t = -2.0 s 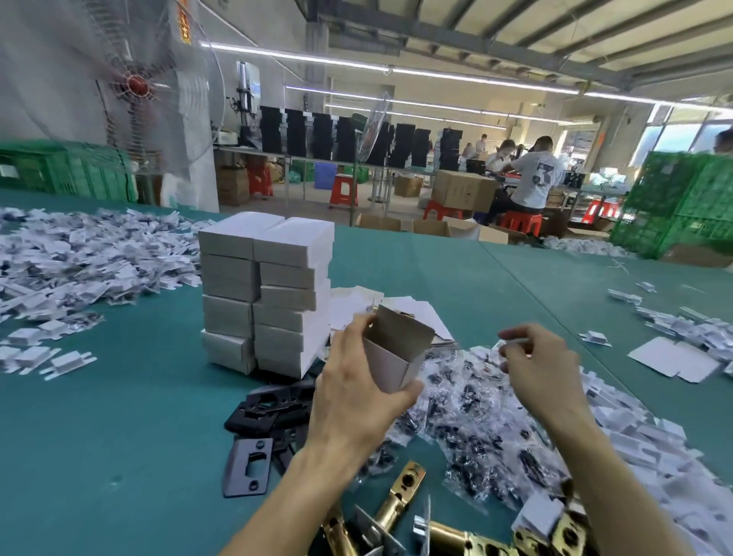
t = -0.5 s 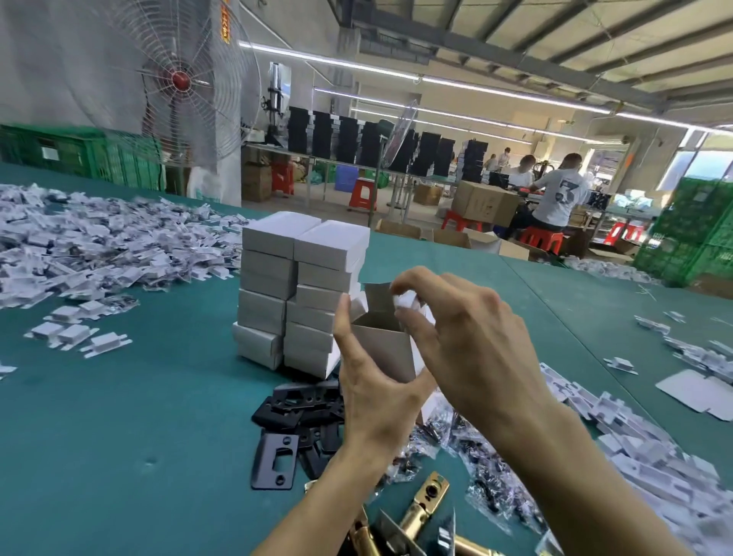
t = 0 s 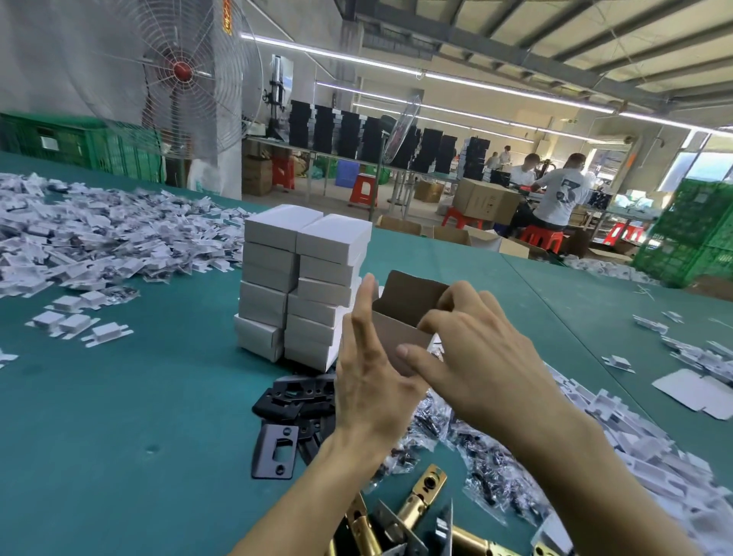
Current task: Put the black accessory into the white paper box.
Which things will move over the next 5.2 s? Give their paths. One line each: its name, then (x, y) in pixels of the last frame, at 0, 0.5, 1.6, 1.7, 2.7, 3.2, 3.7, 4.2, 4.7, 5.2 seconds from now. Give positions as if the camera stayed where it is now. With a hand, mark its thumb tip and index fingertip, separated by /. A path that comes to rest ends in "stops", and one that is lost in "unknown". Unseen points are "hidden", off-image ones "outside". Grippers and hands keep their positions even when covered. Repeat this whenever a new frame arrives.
white paper box: (401, 324) (336, 278) (380, 293) (374, 293) (385, 317) (401, 327) (409, 326) (404, 332) (406, 339) (418, 345)
black strike plate: hidden (354, 424) hidden hidden (384, 299) (410, 320) hidden hidden hidden hidden
clear bag of black screws: hidden hidden hidden hidden hidden hidden (431, 419) (443, 309) hidden hidden
left hand: (426, 352)/(372, 278) (372, 310)/(303, 238) (384, 330)/(341, 245) (381, 333)/(341, 246) (407, 344)/(371, 268) (401, 366)/(383, 278) (418, 355)/(376, 273) (413, 373)/(384, 284) (432, 371)/(397, 294) (450, 382)/(403, 306)
right hand: (395, 341)/(416, 338) (352, 430)/(345, 399) (345, 434)/(334, 425) (363, 432)/(344, 421) (396, 286)/(389, 281) (427, 321)/(391, 315) (433, 411)/(422, 374) (446, 302)/(451, 275) (402, 323)/(397, 335) (443, 353)/(449, 327)

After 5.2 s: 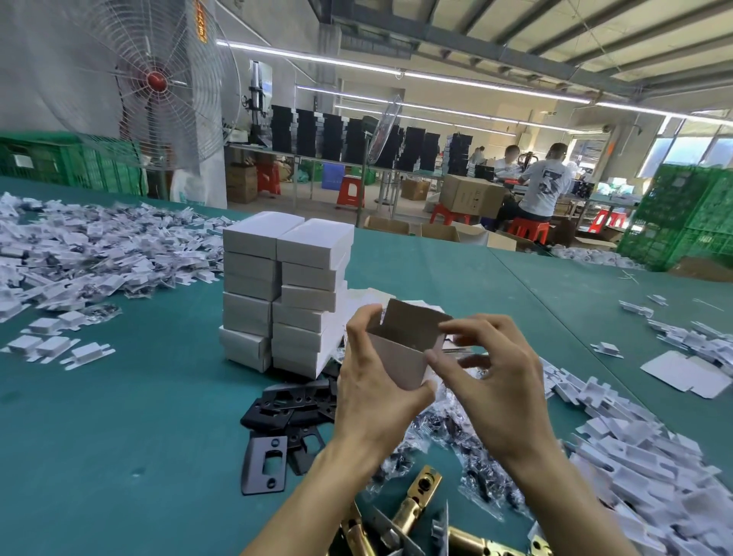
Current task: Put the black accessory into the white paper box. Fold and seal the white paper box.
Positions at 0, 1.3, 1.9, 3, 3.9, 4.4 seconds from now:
white paper box: (404, 346) (417, 382) (414, 388) (338, 197) (319, 219) (319, 219)
left hand: (438, 381)/(387, 308) (458, 416)/(410, 347) (451, 404)/(424, 357) (360, 196)/(304, 181) (397, 364)/(392, 368) (377, 385)/(371, 391)
right hand: (429, 353)/(434, 326) (428, 373)/(425, 360) (416, 391)/(403, 365) (458, 352)/(446, 337) (431, 384)/(422, 378) (407, 328)/(400, 323)

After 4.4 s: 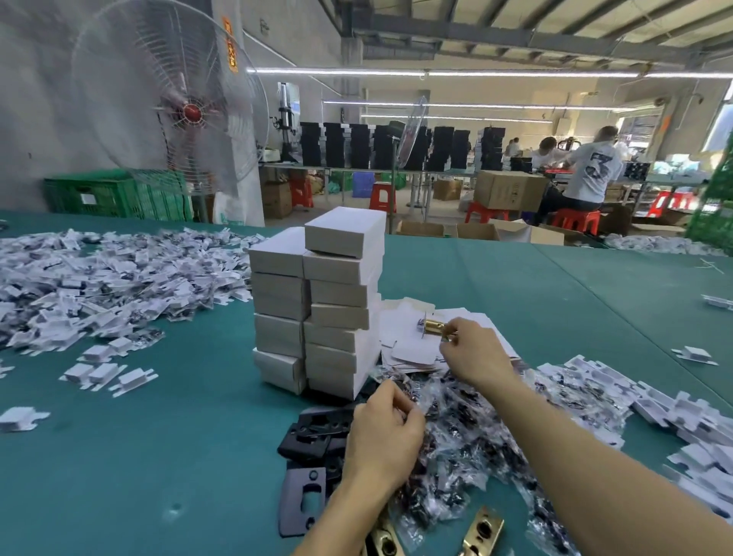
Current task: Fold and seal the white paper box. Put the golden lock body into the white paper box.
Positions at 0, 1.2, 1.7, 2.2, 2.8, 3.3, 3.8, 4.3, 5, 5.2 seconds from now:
white paper box: (479, 323) (479, 323) (469, 335) (473, 335) (476, 334) (483, 328) (531, 299) (452, 346) (413, 358) (409, 360)
left hand: (418, 407)/(413, 415) (418, 408)/(413, 416) (418, 408)/(413, 415) (418, 409)/(412, 416) (416, 407)/(410, 417) (417, 408)/(412, 417) (416, 407)/(410, 417) (407, 314)/(457, 330) (397, 307)/(438, 333) (393, 303)/(426, 329)
right hand: (448, 342)/(441, 335) (469, 348)/(504, 357) (473, 353)/(511, 349) (479, 352)/(506, 351) (491, 350)/(505, 348) (506, 333)/(512, 338) (553, 315)/(557, 320) (471, 363)/(456, 376) (456, 390)/(455, 370) (441, 425)/(443, 364)

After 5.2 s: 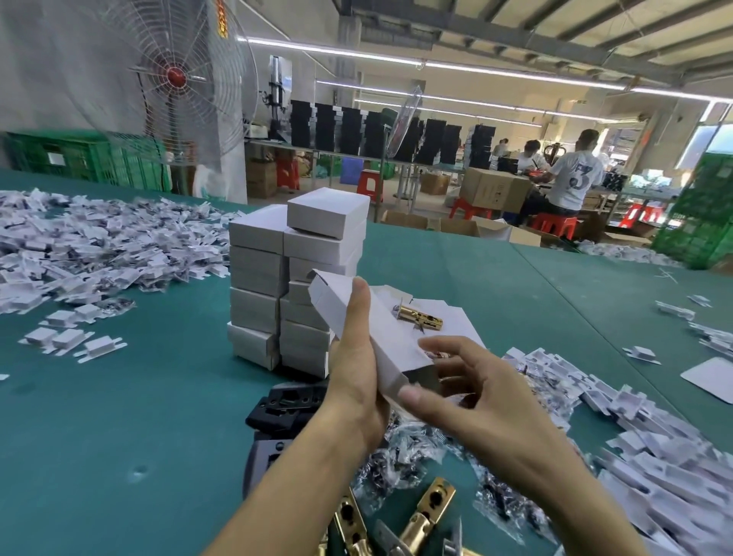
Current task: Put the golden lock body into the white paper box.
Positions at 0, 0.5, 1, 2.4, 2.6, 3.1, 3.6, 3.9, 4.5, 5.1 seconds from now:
white paper box: (379, 337) (360, 304) (449, 348) (440, 355) (441, 354) (421, 347) (446, 328) (419, 301) (418, 309) (416, 343)
golden lock body: (426, 515) (426, 515) (426, 515) (426, 515) (426, 515) (426, 515) (426, 515) (426, 515) (413, 533) (586, 311)
left hand: (369, 282)/(400, 312) (399, 278)/(397, 288) (515, 413)/(430, 285) (470, 388)/(430, 306) (466, 392)/(430, 301) (470, 373)/(421, 293) (487, 365)/(427, 294) (436, 290)/(453, 317) (431, 360)/(386, 269) (455, 394)/(417, 320)
right hand: (404, 397)/(411, 343) (436, 360)/(446, 331) (508, 339)/(519, 342) (462, 344)/(469, 327) (453, 344)/(464, 340) (438, 360)/(422, 330) (473, 335)/(484, 306) (424, 366)/(463, 327) (389, 484)/(432, 459) (602, 299)/(653, 275)

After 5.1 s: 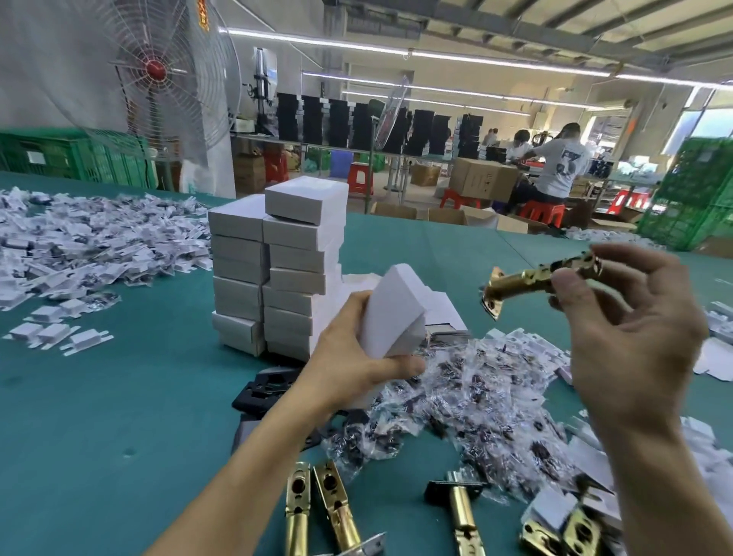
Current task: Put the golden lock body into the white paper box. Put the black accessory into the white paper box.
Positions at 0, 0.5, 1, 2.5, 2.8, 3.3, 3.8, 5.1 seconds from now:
white paper box: (392, 321) (398, 378) (407, 385) (415, 321) (416, 331) (429, 326) (430, 322) (339, 262)
golden lock body: (538, 279) (488, 316) (465, 317) hidden hidden hidden hidden hidden
small white plastic insert: hidden hidden hidden hidden (514, 308) (467, 293) (477, 288) hidden
left hand: (428, 367)/(393, 300) (421, 406)/(432, 370) (430, 420)/(447, 368) (436, 356)/(432, 323) (438, 367)/(432, 340) (448, 362)/(437, 349) (445, 358)/(430, 342) (356, 274)/(336, 285)
right hand: (558, 270)/(598, 243) (513, 274)/(526, 257) (462, 289)/(485, 280) (576, 398)/(562, 395) (536, 312)/(523, 301) (487, 285)/(471, 286) (488, 281)/(491, 262) (345, 418)/(333, 402)

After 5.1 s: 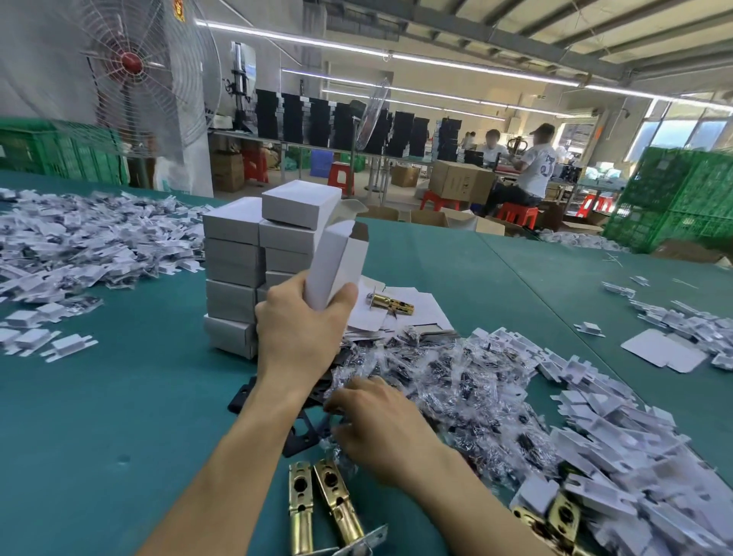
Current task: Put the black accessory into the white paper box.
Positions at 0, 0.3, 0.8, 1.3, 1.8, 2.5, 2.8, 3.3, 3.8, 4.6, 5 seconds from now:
white paper box: (337, 266) (352, 267) (351, 270) (353, 272) (366, 271) (373, 281) (372, 283) (385, 296) (389, 300) (374, 297) (378, 310)
black strike plate: (301, 434) (301, 434) (309, 430) (316, 426) (374, 407) (364, 435) (381, 392) (406, 273) (400, 270) hidden hidden
clear bag of black screws: hidden hidden hidden hidden hidden hidden hidden hidden hidden (396, 425) (433, 278)
left hand: (354, 278)/(334, 289) (369, 286)/(353, 285) (369, 290)/(350, 282) (371, 293)/(354, 285) (384, 297)/(370, 287) (389, 314)/(377, 290) (383, 323)/(372, 293) (397, 337)/(392, 306) (402, 346)/(394, 315) (388, 318)/(378, 294) (392, 333)/(379, 310)
right hand: (342, 417)/(329, 402) (331, 418)/(340, 404) (324, 406)/(327, 417) (309, 446)/(332, 401) (379, 370)/(368, 362) (354, 459)/(360, 427) (388, 394)/(385, 397) (439, 264)/(424, 251) (421, 277)/(407, 274) (395, 424)/(379, 403) (444, 277)/(442, 253)

